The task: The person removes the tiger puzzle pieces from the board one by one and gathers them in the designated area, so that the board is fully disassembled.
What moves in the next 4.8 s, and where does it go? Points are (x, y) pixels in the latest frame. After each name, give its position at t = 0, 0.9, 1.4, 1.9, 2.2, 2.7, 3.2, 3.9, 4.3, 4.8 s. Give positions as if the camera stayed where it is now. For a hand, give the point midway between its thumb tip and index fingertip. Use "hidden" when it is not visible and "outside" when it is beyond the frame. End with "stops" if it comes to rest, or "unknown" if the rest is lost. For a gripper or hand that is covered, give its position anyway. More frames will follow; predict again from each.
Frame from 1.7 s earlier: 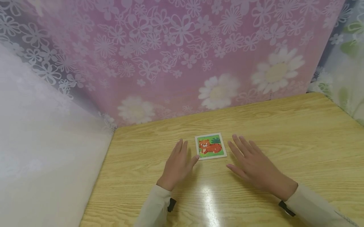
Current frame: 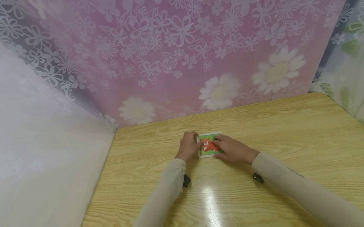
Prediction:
green corner puzzle piece with tiger ear: (204, 139) (204, 139) (204, 139) (204, 138) (204, 138) (202, 139) (193, 142) (181, 143) (178, 144) (177, 144)
left hand: (205, 139) (205, 137) (205, 137) (204, 135) (203, 135) (202, 136) (193, 140) (182, 141) stops

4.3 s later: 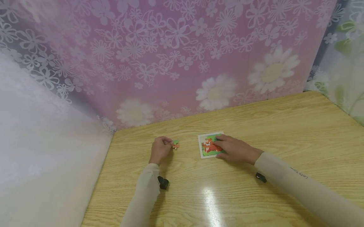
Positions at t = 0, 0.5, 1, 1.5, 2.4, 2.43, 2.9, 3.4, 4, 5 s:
left hand: (177, 142) (177, 142) (176, 142) (183, 141) (206, 145) (207, 146) (208, 146) (208, 146) (208, 145) (203, 142)

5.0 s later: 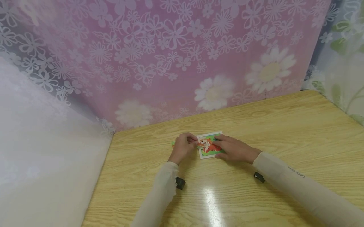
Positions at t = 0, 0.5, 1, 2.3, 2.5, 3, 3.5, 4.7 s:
puzzle piece with tiger face: (202, 144) (191, 146) (180, 149) (176, 151) stops
left hand: (202, 142) (192, 144) (181, 147) (177, 150) (177, 150) (180, 149) (193, 148) (208, 152)

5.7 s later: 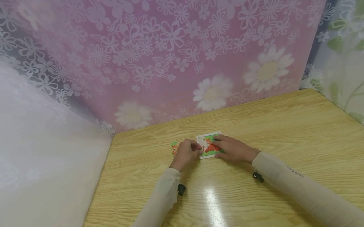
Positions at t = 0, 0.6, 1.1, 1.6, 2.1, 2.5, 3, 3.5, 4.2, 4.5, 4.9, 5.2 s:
green corner puzzle piece with tiger paws: (205, 152) (205, 151) (197, 153) (188, 156) (180, 158) (176, 160) stops
left hand: (206, 151) (205, 150) (199, 151) (188, 154) (181, 156) (177, 158) (176, 158) (177, 159) (182, 154) (190, 149) (200, 144) (206, 141)

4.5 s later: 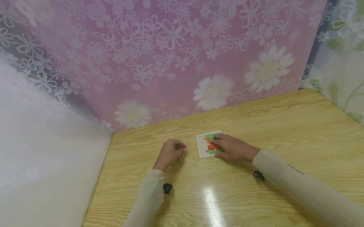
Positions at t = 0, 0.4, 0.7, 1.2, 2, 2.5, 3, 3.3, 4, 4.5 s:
green and orange edge puzzle piece: (209, 137) (209, 137) (209, 137) (209, 137) (209, 137) (209, 137) (209, 137) (209, 137) (208, 136) (195, 137)
left hand: (191, 148) (200, 144) (206, 140) (210, 140) (210, 139) (210, 139) (210, 139) (209, 139) (207, 137) (194, 137)

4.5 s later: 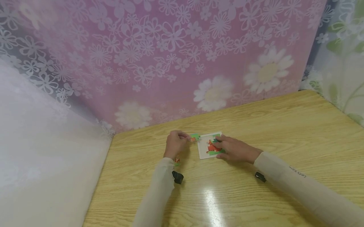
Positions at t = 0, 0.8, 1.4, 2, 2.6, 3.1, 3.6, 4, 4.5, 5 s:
green and orange edge puzzle piece: (195, 137) (185, 141) stops
left hand: (194, 138) (184, 142) (184, 143) (187, 143) (202, 144) (212, 145) (212, 144) (212, 144) (212, 142) (206, 142)

